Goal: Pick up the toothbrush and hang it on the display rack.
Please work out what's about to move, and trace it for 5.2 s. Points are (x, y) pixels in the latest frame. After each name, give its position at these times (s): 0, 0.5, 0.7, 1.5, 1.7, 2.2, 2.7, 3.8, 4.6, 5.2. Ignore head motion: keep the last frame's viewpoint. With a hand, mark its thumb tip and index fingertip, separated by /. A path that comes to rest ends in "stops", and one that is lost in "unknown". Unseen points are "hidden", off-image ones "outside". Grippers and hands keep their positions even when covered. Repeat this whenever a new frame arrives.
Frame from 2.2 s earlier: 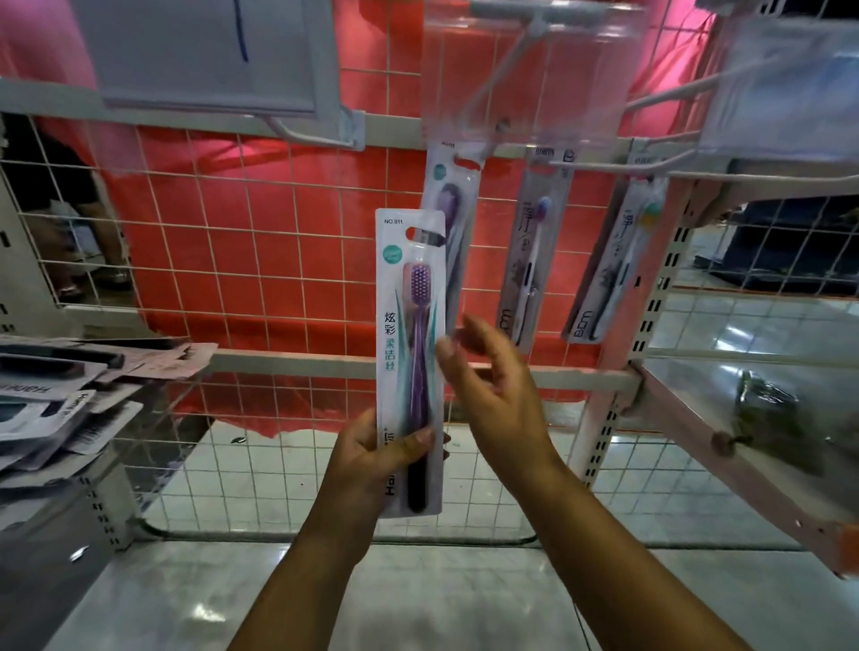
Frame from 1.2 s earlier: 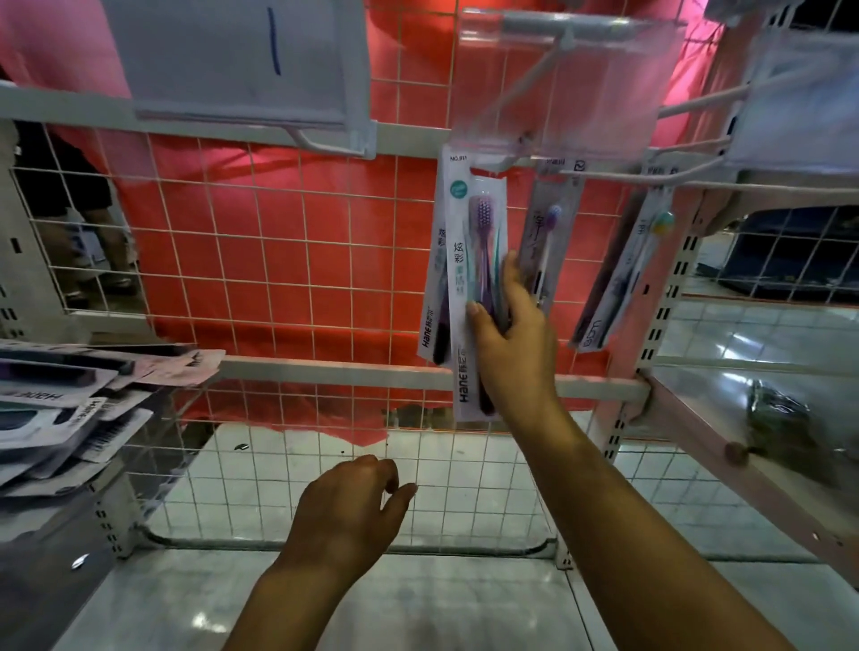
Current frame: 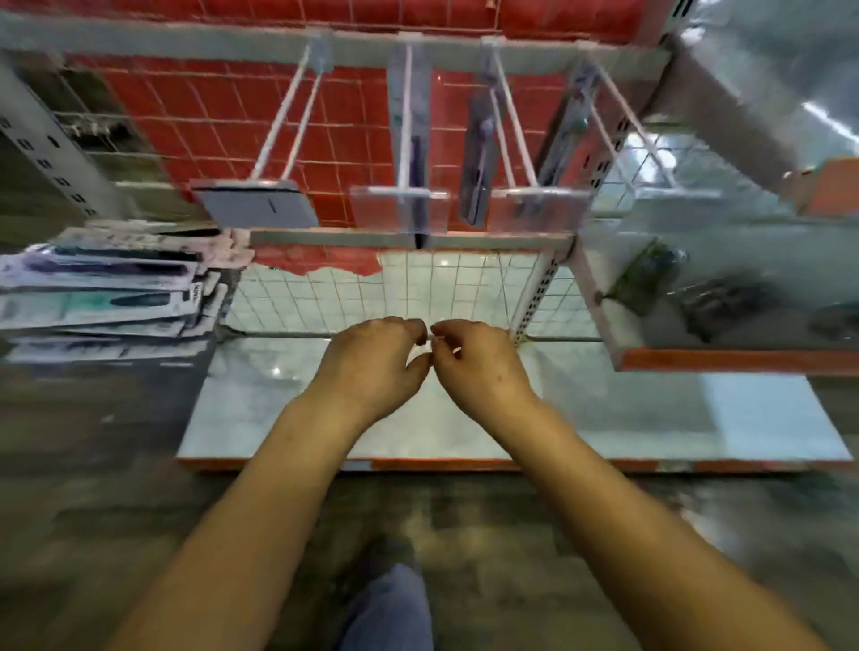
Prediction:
purple toothbrush pack: (101, 271) (101, 271) (101, 271) (101, 271) (101, 271) (101, 271) (120, 280) (117, 287) (112, 329) (99, 317)
green toothbrush pack: hidden hidden hidden (89, 242) (89, 242) (89, 242) (96, 250) (117, 259) (101, 261) (97, 237)
left hand: (433, 338)/(428, 321) (227, 266)/(224, 238) outside/(8, 174) outside (47, 304)/(55, 306) (126, 288)/(98, 286) (134, 278)/(123, 281) (105, 279)/(101, 272) (111, 326)/(98, 318) (113, 317)/(74, 308)
right hand: (434, 335)/(428, 319) (270, 244)/(251, 208) (40, 159)/(40, 136) (57, 246)/(61, 246) (83, 257)/(98, 258) (115, 252)/(122, 239) (129, 274)/(127, 262) (128, 269)/(144, 263) (113, 281)/(133, 262) (100, 268)/(120, 227)

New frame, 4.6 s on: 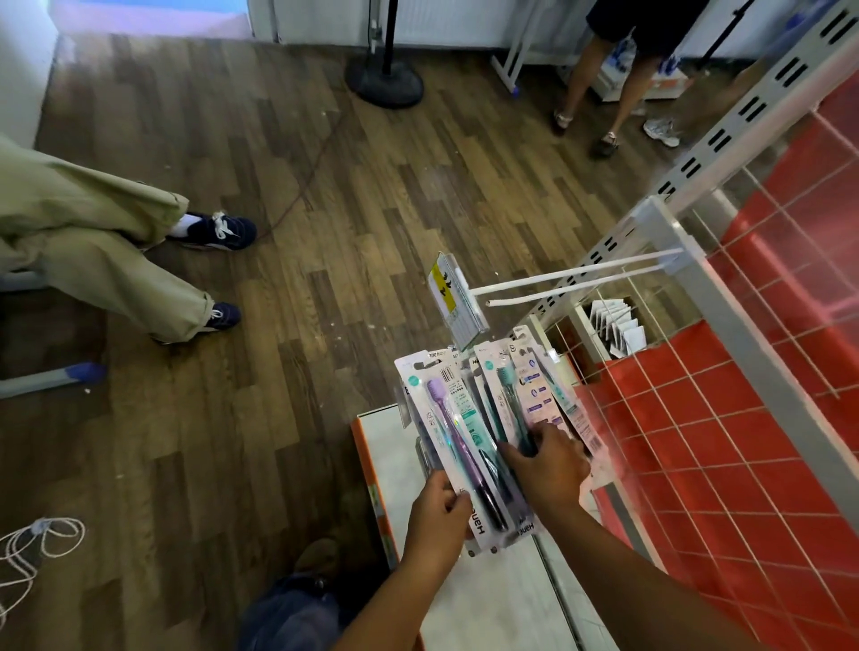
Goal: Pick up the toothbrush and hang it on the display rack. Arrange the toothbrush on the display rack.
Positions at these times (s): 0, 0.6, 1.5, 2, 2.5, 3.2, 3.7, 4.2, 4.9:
purple toothbrush pack: (458, 447) (467, 454) (519, 510) (596, 524) (762, 632) outside outside hidden hidden
green toothbrush pack: (515, 413) (539, 421) (605, 581) outside outside outside outside hidden hidden
left hand: (465, 489)/(467, 469) (477, 513)/(471, 474) (451, 577)/(497, 521) (490, 592)/(551, 535) outside/(648, 650) outside outside outside unknown
right hand: (502, 437)/(527, 432) (513, 447)/(557, 422) (549, 554)/(619, 576) (624, 640)/outside outside outside unknown

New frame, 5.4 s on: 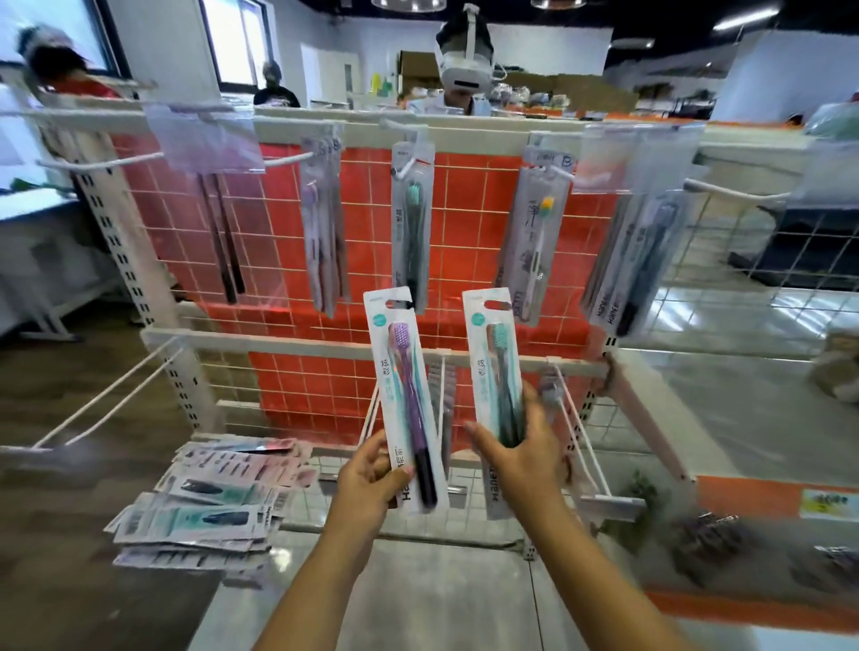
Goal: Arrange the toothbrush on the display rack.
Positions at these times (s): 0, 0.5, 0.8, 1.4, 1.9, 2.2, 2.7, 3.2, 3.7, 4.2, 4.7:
purple toothbrush pack: (407, 400) (335, 375) (340, 364) (322, 354) (330, 366) (360, 393) (437, 481) (541, 578) (499, 617) (465, 579) (437, 561)
green toothbrush pack: (498, 400) (397, 313) (422, 269) (417, 240) (407, 234) (407, 234) (407, 234) (407, 234) hidden hidden hidden
left hand: (416, 468)/(407, 426) (347, 437)/(340, 401) (346, 426)/(343, 393) (326, 413)/(325, 381) (332, 425)/(334, 390) (356, 455)/(362, 419) (404, 529)/(422, 515) (470, 607)/(479, 572) (441, 612)/(443, 589) (417, 606)/(416, 590) (404, 603)/(404, 592)
right hand: (463, 421)/(503, 374) (373, 350)/(428, 285) (390, 312)/(453, 262) (382, 261)/(445, 227) (382, 345)/(425, 319) (349, 412)/(377, 372) (430, 502)/(455, 457) (531, 601)/(550, 559) (495, 645)/(504, 609) (468, 602)/(471, 574) (440, 576)/(442, 542)

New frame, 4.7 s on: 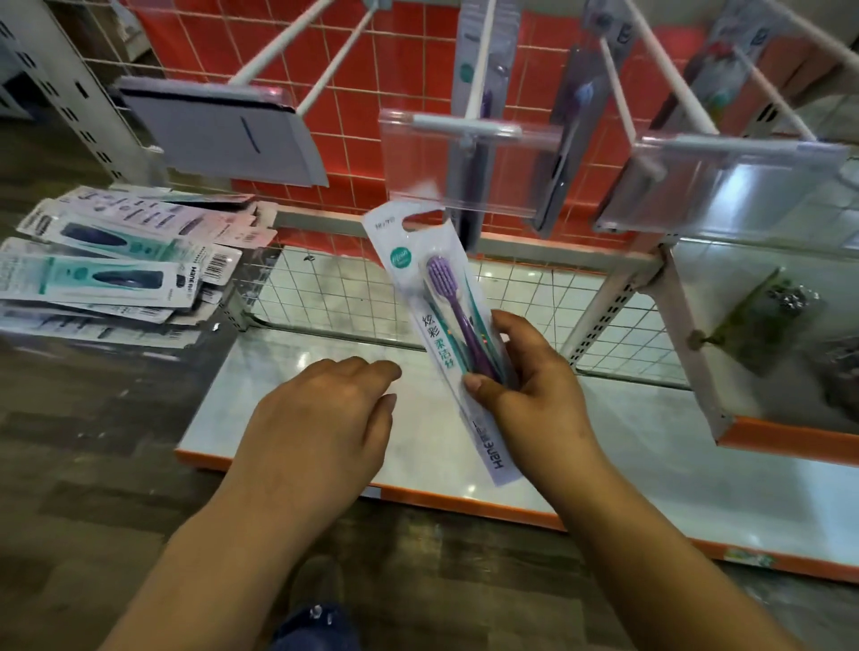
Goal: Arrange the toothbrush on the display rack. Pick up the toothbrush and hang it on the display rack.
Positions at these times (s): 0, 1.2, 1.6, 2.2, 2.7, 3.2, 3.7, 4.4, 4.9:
purple toothbrush pack: (452, 341) (477, 189) (481, 133) stops
blue toothbrush pack: (91, 279) (91, 279) (91, 279) (91, 279) (91, 279) (74, 280) (69, 285) (29, 297) outside
left hand: (387, 403)/(392, 388) (399, 328)/(412, 294) (381, 318)/(390, 286) (234, 327)/(246, 292) (61, 340)/(76, 318) (36, 340)/(58, 321) (43, 320)/(60, 300) (21, 332)/(4, 270) (2, 334)/(5, 292)
right hand: (457, 370)/(465, 313) (472, 235)/(460, 249) (464, 273)/(465, 277) (299, 311)/(312, 257) (126, 294)/(120, 252) (92, 304)/(105, 242) (89, 301)/(101, 247) (40, 313)/(83, 280) outside/(25, 284)

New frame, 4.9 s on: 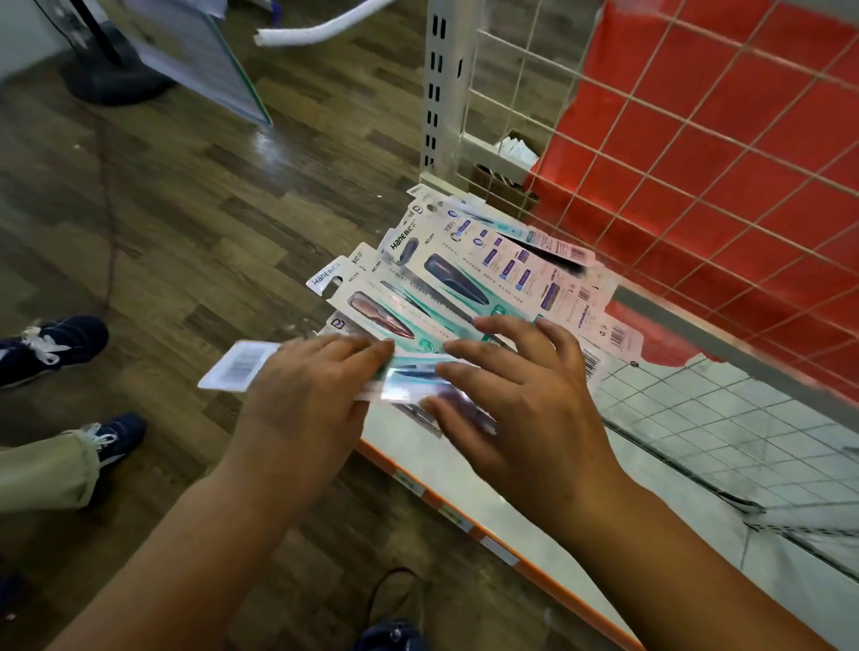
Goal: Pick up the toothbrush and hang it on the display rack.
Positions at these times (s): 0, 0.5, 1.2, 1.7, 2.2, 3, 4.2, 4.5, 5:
blue toothbrush pack: (342, 373) (376, 317) (351, 326) (382, 348) (458, 453) hidden hidden hidden hidden
blue toothbrush pack: (483, 298) (483, 298) (483, 309) (498, 320) (616, 394) hidden hidden hidden hidden
left hand: (369, 400)/(383, 349) (350, 362)/(350, 360) (374, 346)/(382, 334) (401, 372)/(408, 358) (512, 539)/(522, 483) unknown
right hand: (429, 394)/(433, 372) (461, 344)/(480, 252) (489, 329)/(498, 292) (506, 315)/(501, 306) (643, 388)/(614, 404) unknown

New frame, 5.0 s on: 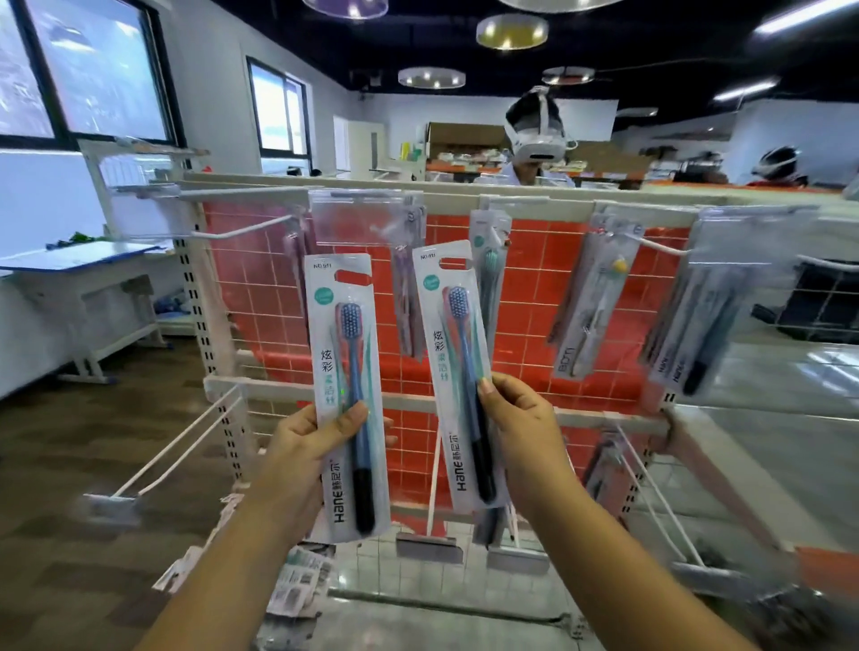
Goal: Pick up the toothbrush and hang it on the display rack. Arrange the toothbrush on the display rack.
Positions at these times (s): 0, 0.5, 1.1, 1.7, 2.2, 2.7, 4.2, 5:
blue toothbrush pack: (346, 399) (439, 420) (491, 469) (483, 550) (524, 548) (548, 516) (606, 401) (629, 410)
blue toothbrush pack: (460, 377) (576, 400) (672, 457) (708, 513) (743, 516) (745, 487) (744, 345) (730, 324)
left hand: (376, 428)/(382, 403) (478, 453)/(466, 431) (543, 497)/(512, 473) (534, 613)/(498, 542) (583, 610)/(534, 540) (607, 553)/(563, 517) (637, 410)/(619, 408) (652, 424)/(643, 417)
right hand: (477, 377)/(459, 384) (597, 402)/(585, 408) (704, 465)/(685, 473) (740, 532)/(729, 542) (773, 538)/(780, 555) (779, 502)/(779, 519) (764, 356)/(761, 354) (734, 439)/(738, 445)

